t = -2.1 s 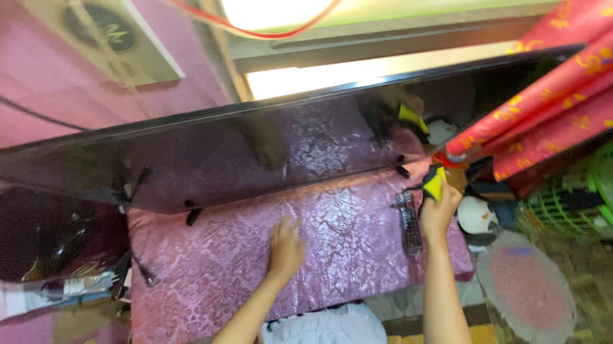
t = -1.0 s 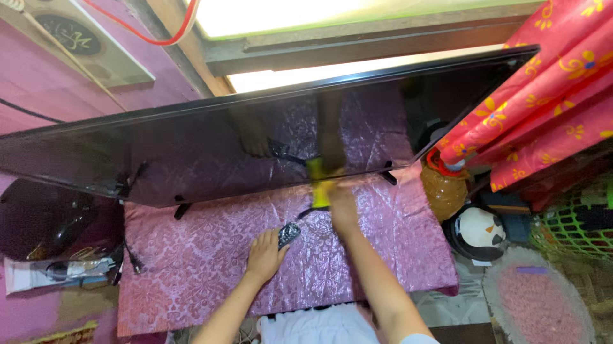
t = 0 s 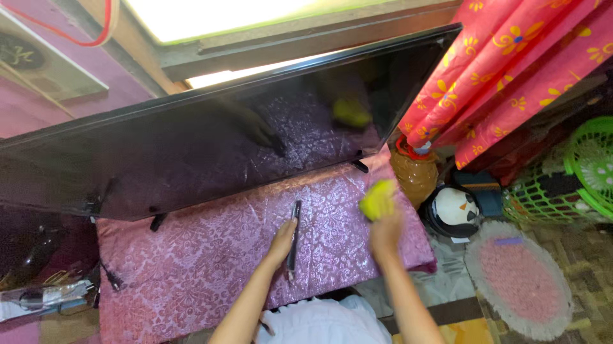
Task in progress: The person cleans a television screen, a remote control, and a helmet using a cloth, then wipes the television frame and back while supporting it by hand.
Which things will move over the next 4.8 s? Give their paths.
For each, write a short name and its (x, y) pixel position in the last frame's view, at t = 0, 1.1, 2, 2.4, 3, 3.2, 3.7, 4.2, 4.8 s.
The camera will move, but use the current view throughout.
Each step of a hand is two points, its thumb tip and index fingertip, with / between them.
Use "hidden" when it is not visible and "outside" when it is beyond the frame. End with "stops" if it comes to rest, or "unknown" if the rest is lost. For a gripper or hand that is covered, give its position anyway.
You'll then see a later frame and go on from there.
black remote control in plastic wrap: (294, 239) (313, 206) (153, 295) (101, 322) (83, 326) (76, 325) (71, 339) (82, 315) (102, 294)
yellow and grey cleaning cloth: (377, 201) (347, 240) (238, 219) (156, 257) (200, 219) (83, 298) (74, 268) (127, 259) (141, 258)
left hand: (294, 220)/(295, 219) (325, 208)/(313, 187) (142, 286)/(147, 283) (88, 317)/(93, 311) (69, 323)/(67, 318) (64, 323)/(62, 317) (60, 335)/(58, 332) (69, 316)/(68, 309) (92, 289)/(79, 286)
right hand: (382, 220)/(387, 195) (357, 258)/(354, 242) (248, 240)/(241, 216) (161, 269)/(155, 255) (194, 233)/(199, 219) (96, 288)/(86, 281) (93, 262)/(72, 259) (151, 272)/(126, 253) (160, 278)/(149, 257)

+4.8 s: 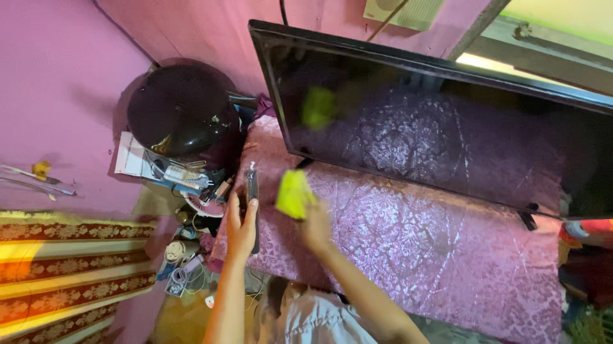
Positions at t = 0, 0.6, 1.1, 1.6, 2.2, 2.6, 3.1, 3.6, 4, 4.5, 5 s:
black remote control in plastic wrap: (253, 210) (270, 204) (402, 254) (498, 282) (504, 289) (492, 293) (503, 304) (494, 291) (525, 298) (525, 312) (541, 310)
yellow and grey cleaning cloth: (294, 194) (279, 267) (553, 314) (513, 303) outside (573, 313) (569, 310) (545, 282) (567, 272) (583, 291) (575, 314)
left hand: (254, 203)/(237, 191) (270, 194)/(261, 184) (402, 229)/(419, 240) (489, 243)/(516, 268) (489, 260)/(514, 256) (495, 269)/(509, 287) (499, 272)/(527, 288) (492, 268)/(503, 266) (531, 292)/(522, 274) (506, 279)/(534, 286) (532, 303)/(532, 276)
right hand: (302, 223)/(304, 199) (301, 277)/(284, 266) (556, 319)/(564, 311) (512, 343)/(524, 308) outside (587, 335)/(592, 300) (574, 339)/(586, 293) (541, 302)/(550, 268) (550, 294)/(564, 258) (563, 318)/(584, 289) (553, 343)/(574, 319)

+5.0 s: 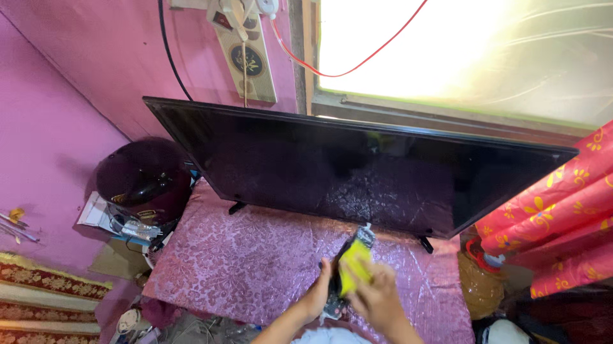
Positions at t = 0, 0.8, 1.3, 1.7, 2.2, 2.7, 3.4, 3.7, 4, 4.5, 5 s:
black remote control in plastic wrap: (343, 273) (343, 288) (348, 284) (355, 279) (365, 239) (349, 277) (344, 284) (343, 293) (330, 259) (332, 265) (335, 271)
yellow and grey cleaning cloth: (353, 268) (354, 259) (363, 247) (373, 243) (407, 259) (361, 251) (353, 249) (350, 258) (335, 286) (336, 270) (341, 260)
left hand: (321, 260)/(348, 254) (330, 270)/(351, 268) (339, 269)/(351, 262) (345, 280)/(352, 259) (319, 225)/(334, 217) (339, 254)/(363, 267) (339, 264)/(357, 272) (336, 267)/(358, 278) (323, 249)/(346, 249) (323, 248)/(349, 250) (329, 248)/(351, 252)
right hand: (347, 295)/(346, 268) (349, 286)/(346, 254) (356, 274)/(359, 242) (369, 245)/(372, 231) (413, 247)/(406, 245) (369, 262)/(364, 237) (358, 272)/(344, 238) (353, 281)/(339, 248) (339, 301)/(323, 272) (346, 291)/(332, 255) (348, 284)/(338, 243)

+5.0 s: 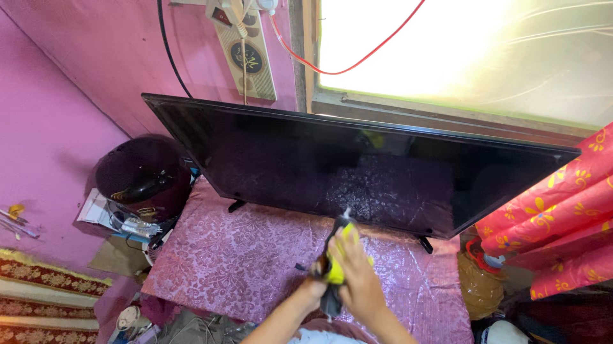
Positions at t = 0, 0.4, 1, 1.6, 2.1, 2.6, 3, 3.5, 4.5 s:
black remote control in plastic wrap: (334, 268) (354, 285) (371, 280) (343, 254) (347, 258) (349, 260) (354, 266) (355, 270) (350, 275)
yellow and grey cleaning cloth: (340, 256) (361, 239) (402, 252) (346, 289) (350, 283) (353, 271) (372, 239) (374, 241) (367, 245)
left hand: (328, 245)/(351, 248) (347, 265)/(365, 269) (363, 305)/(363, 282) (321, 257)/(334, 247) (328, 270)/(331, 249) (336, 281)/(340, 260) (345, 286)/(343, 263) (344, 283)/(345, 261) (343, 279)/(346, 262)
right hand: (348, 280)/(337, 239) (358, 252)/(361, 216) (403, 234)/(398, 240) (338, 301)/(332, 273) (342, 302)/(335, 270) (345, 289)/(342, 255) (365, 251)/(370, 218) (367, 255)/(370, 220) (361, 260)/(358, 225)

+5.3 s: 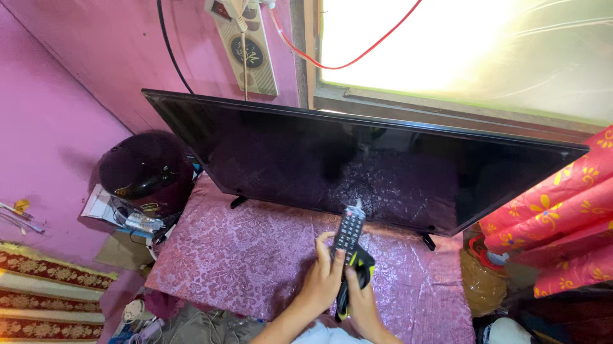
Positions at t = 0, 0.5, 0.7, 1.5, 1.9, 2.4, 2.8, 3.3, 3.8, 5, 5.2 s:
black remote control in plastic wrap: (343, 250) (348, 255) (359, 272) (351, 259) (354, 257) (355, 252) (345, 248) (350, 251) (348, 250) (357, 254) (356, 255)
yellow and grey cleaning cloth: (357, 271) (365, 266) (381, 255) (362, 251) (372, 239) (381, 230) (358, 244) (361, 247) (363, 249) (399, 231) (399, 232)
left hand: (341, 250)/(335, 237) (340, 250)/(339, 239) (349, 260)/(354, 253) (334, 251)/(354, 270) (325, 256)/(348, 271) (325, 252)/(348, 269) (319, 253)/(338, 253) (324, 256)/(339, 258) (317, 253)/(341, 266) (333, 249)/(355, 275) (336, 253)/(359, 272)
right hand: (355, 267)/(347, 260) (357, 265)/(354, 256) (381, 249)/(365, 251) (363, 259)/(364, 238) (361, 248)/(359, 223) (369, 242)/(367, 215) (356, 256)/(339, 233) (362, 270)/(344, 236) (361, 270)/(346, 236) (394, 227)/(397, 202) (390, 233)/(398, 206)

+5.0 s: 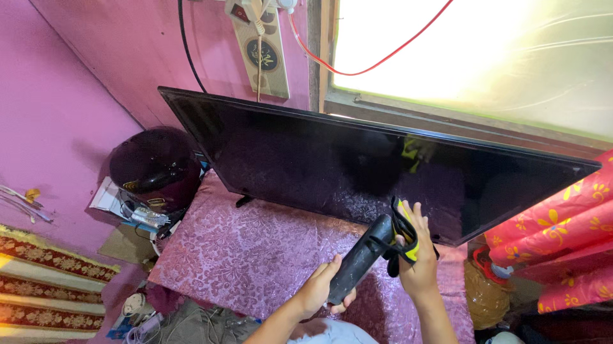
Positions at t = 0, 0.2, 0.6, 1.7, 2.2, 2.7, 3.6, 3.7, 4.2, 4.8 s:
black remote control in plastic wrap: (360, 259) (359, 260) (355, 256) (344, 253) (325, 249) (332, 255) (313, 259) (311, 259) (315, 258) (317, 258)
yellow and grey cleaning cloth: (403, 237) (403, 238) (352, 296) (341, 293) (385, 260) (382, 259) (321, 242) (320, 242) (330, 235) (333, 237)
left hand: (336, 253)/(357, 279) (339, 257)/(361, 277) (331, 254)/(353, 270) (319, 253)/(341, 274) (305, 250)/(320, 272) (310, 261)/(322, 268) (295, 250)/(308, 281) (294, 250)/(307, 281) (290, 248)/(310, 276) (289, 246)/(317, 271)
right hand: (398, 233)/(402, 208) (394, 239)/(403, 212) (346, 304)/(335, 279) (332, 316)/(321, 284) (418, 249)/(386, 230) (373, 249)/(380, 239) (320, 258)/(316, 227) (319, 259)/(313, 228) (326, 254)/(320, 224) (330, 260)/(324, 226)

